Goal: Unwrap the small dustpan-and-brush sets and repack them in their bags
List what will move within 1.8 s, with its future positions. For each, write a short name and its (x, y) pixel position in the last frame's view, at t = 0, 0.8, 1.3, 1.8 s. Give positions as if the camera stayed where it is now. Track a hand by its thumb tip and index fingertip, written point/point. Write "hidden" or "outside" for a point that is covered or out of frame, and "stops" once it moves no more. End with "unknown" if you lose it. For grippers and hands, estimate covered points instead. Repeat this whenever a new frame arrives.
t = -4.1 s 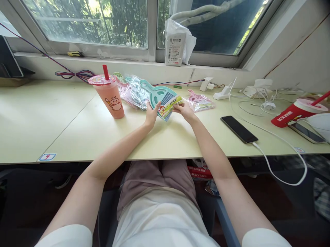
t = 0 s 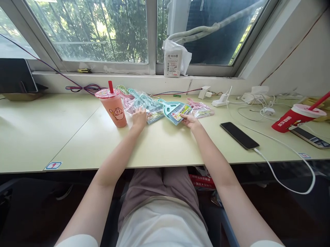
teal dustpan-and-brush set with yellow label: (175, 111) (178, 110) (177, 109) (181, 107)
clear empty plastic bag: (139, 104) (146, 97) (151, 121) (149, 124)
left hand: (146, 114)/(145, 111) (146, 108)/(148, 103) (157, 121)/(165, 115) (159, 120)/(161, 123)
right hand: (179, 115)/(181, 111) (181, 114)/(183, 112) (181, 113)/(183, 111) (185, 112)/(186, 108)

